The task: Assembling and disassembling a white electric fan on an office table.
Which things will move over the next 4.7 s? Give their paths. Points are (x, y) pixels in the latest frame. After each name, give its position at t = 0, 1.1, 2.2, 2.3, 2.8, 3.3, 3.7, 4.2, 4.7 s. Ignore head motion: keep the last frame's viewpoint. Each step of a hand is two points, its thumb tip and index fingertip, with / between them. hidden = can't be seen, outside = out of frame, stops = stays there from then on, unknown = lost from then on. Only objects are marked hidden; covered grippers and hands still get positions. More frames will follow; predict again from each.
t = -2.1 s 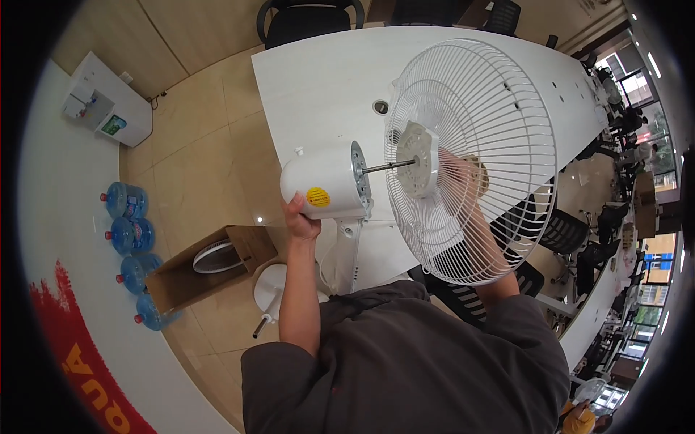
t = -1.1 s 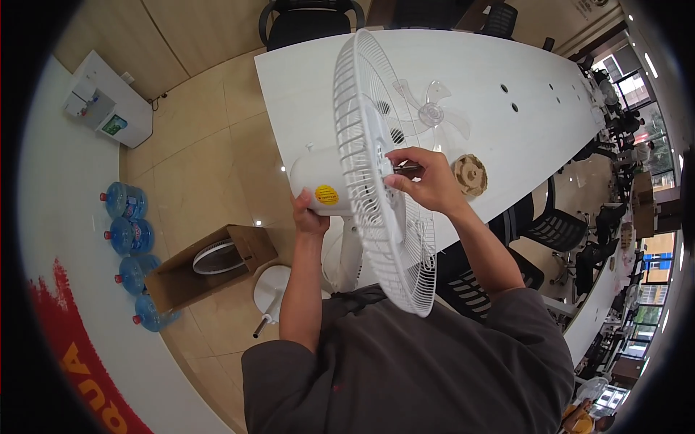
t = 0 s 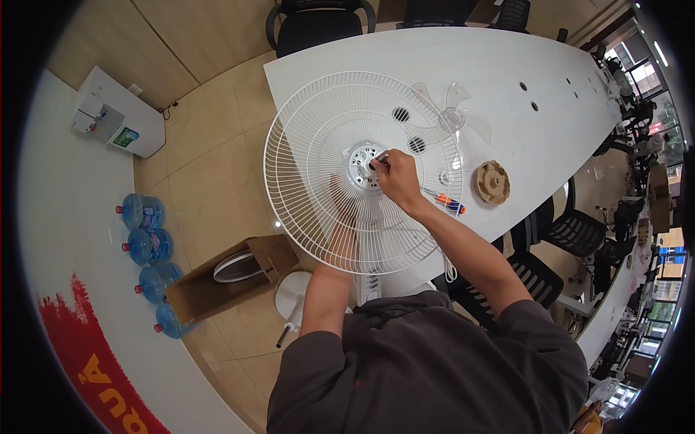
white rear fan grille: (365, 169) (366, 166) (361, 168) (360, 167) (352, 170) stops
clear plastic fan blade: (452, 119) (452, 119) (452, 119) (452, 119) (452, 119) (452, 119) (450, 124) (454, 116) (512, 86)
left hand: (327, 188)/(351, 177) (327, 215)/(313, 191) (279, 227)/(274, 216) (312, 200)/(302, 187) (355, 172)/(350, 157) (349, 167)/(341, 163) stops
right hand: (375, 162)/(378, 162) (374, 161)/(380, 161) (369, 161)/(377, 160) (368, 161)/(373, 160) (358, 167)/(358, 162) (385, 150)/(384, 143) (452, 138)/(462, 115) (450, 137)/(458, 108) (537, 98)/(507, 82)

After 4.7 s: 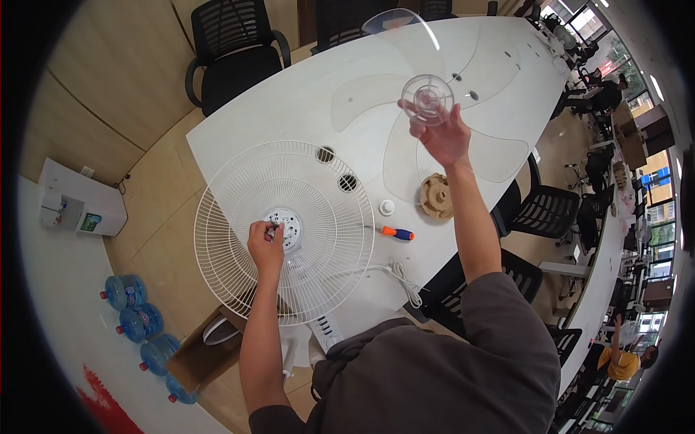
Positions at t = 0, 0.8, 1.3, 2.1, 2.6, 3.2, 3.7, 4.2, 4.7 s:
clear plastic fan blade: (427, 100) (303, 183) (272, 212) (273, 216) (276, 219) stops
left hand: (282, 228)/(274, 229) (288, 218)/(280, 219) (289, 223)/(279, 217) (292, 226)/(277, 215) (307, 264)/(289, 235) (295, 262)/(290, 244) (288, 260)/(287, 247) (289, 262)/(288, 250) (291, 267)/(289, 254)
right hand: (462, 103)/(421, 94) (309, 193)/(314, 177) (284, 232)/(271, 191) (292, 239)/(268, 192) (298, 241)/(270, 199) (301, 230)/(278, 192) (298, 227)/(286, 205) (298, 230)/(292, 214) (299, 235)/(293, 218)

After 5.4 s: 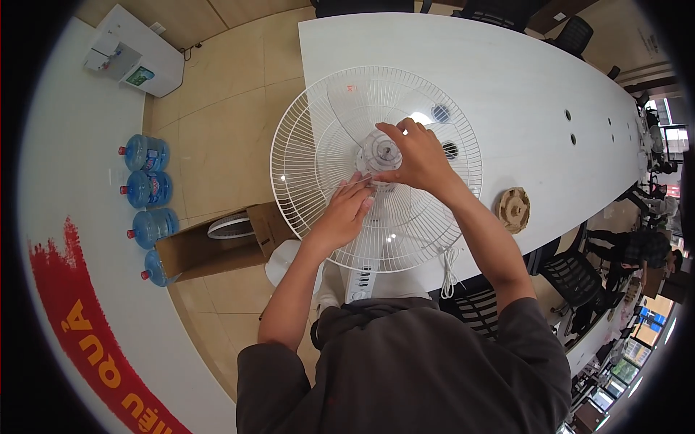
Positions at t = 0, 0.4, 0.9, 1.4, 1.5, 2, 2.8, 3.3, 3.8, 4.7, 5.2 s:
white rear fan grille: (376, 168) (379, 164) (378, 163) (380, 163) (381, 162) (379, 163) (379, 165) (382, 165) (382, 165) (391, 154) (382, 149)
clear plastic fan blade: (382, 151) (418, 112) (471, 100) (450, 100) (445, 101) (408, 132) (387, 142) (390, 149) (405, 152) (405, 152) (373, 145)
left hand: (371, 201)/(373, 190) (376, 202)/(375, 188) (376, 205)/(373, 186) (379, 203)/(376, 185) (380, 204)/(376, 186) (381, 203)/(375, 181) (371, 210)/(372, 183) (301, 232)/(301, 226) (376, 251)/(366, 238) (375, 246)/(368, 236) (382, 246)/(372, 230)
right hand: (382, 179)/(382, 125) (415, 144)/(422, 84) (508, 103)/(460, 84) (477, 97)/(453, 100) (477, 93)/(453, 100) (403, 148)/(422, 129) (385, 169)/(396, 123) (378, 176)/(400, 126) (407, 155)/(422, 128) (465, 201)/(471, 187) (414, 229)/(418, 216)

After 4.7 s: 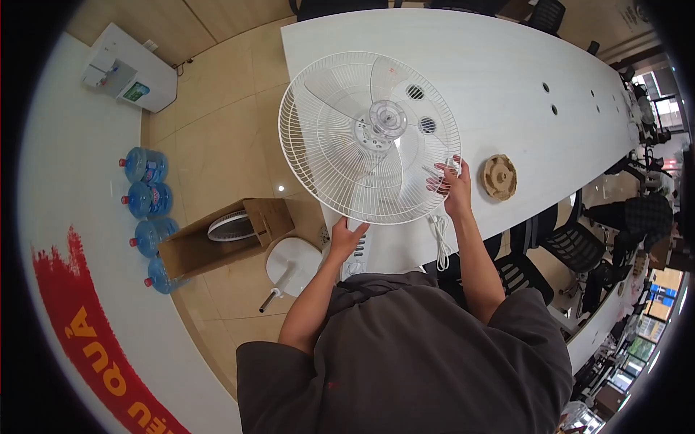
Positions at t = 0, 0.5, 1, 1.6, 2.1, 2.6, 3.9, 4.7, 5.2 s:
white fan body with motor and control column: (364, 206) (360, 218) (367, 209) (412, 202) (413, 200) (379, 203) (362, 197) stops
white rear fan grille: (371, 136) (362, 131) (364, 123) (414, 118) (411, 118) (384, 137) (360, 130) (354, 137) (354, 136)
clear plastic fan blade: (387, 118) (348, 116) (352, 114) (420, 99) (421, 98) (369, 115) (367, 115) (368, 127) hidden
white Toshiba front fan grille: (231, 226) (231, 226) (231, 226) (231, 226) (236, 232) (200, 262) (129, 134) (357, 43) (403, 82)
left hand: (366, 225)/(359, 216) (371, 222)/(362, 209) (379, 216)/(365, 206) (242, 219)/(244, 219) (238, 234)/(240, 233) (186, 283)/(186, 282) (87, 330)/(79, 291) (136, 190)/(170, 182) (261, 123)/(281, 147)
right hand: (446, 169)/(451, 158) (402, 204)/(406, 193) (368, 191)/(374, 175) (409, 194)/(416, 181) (412, 194)/(415, 184) (378, 220)/(383, 200) (345, 201)/(356, 181) (344, 206)/(351, 181) (344, 210)/(345, 187)

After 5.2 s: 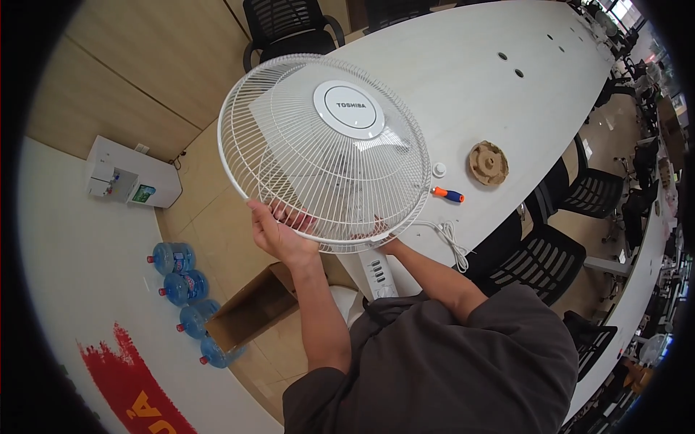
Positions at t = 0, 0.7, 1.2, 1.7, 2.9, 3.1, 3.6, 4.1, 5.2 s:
white Toshiba front fan grille: (337, 130) (346, 156) (341, 157) (347, 158) (345, 155) (337, 161) (337, 160) (339, 158) (331, 159)
left hand: (247, 200)/(270, 214) (276, 221)/(294, 230) (278, 227)/(280, 228) (291, 217)/(279, 221) (289, 206)/(271, 210) (284, 214)/(270, 214) (290, 213)/(280, 208) (289, 214)/(280, 209) (354, 236)/(351, 225)
right hand: (359, 246)/(354, 225) (358, 249)/(361, 219) (359, 247)/(360, 223) (356, 247)/(354, 223) (360, 247)/(367, 218) (357, 248)/(362, 221) (378, 234)/(374, 217) (365, 161)/(365, 125) (331, 176)/(332, 142)

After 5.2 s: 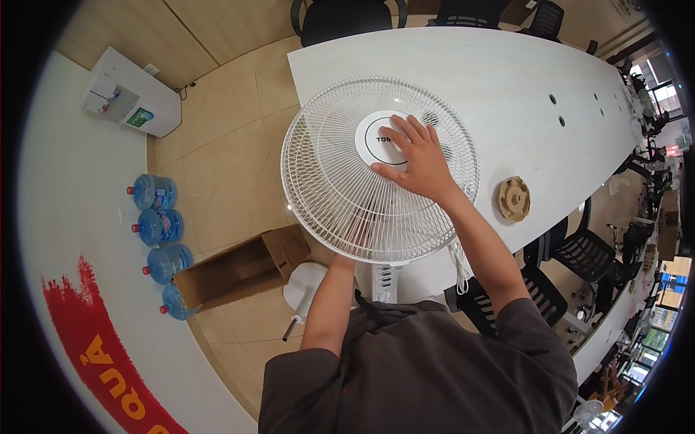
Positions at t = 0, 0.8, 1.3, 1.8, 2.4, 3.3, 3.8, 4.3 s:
white fan body with motor and control column: (384, 241) (382, 259) (386, 258) (387, 254) (390, 248) (390, 249) stops
white Toshiba front fan grille: (386, 152) (388, 163) (405, 179) (396, 167) (404, 165) (401, 166) (399, 166) (399, 161)
left hand: (363, 229)/(362, 215) (363, 217)/(362, 204) (369, 219)/(368, 205) (372, 220)/(370, 206) (374, 216)/(373, 203) (376, 214)/(375, 202) (377, 215)/(376, 202) (338, 238)/(352, 223)
right hand: (376, 169)/(386, 132) (379, 208)/(391, 151) (406, 221)/(417, 163) (446, 81)/(461, 59) (426, 88)/(436, 85) (427, 92)/(441, 103) (427, 90)/(440, 102) (427, 86)/(439, 99)

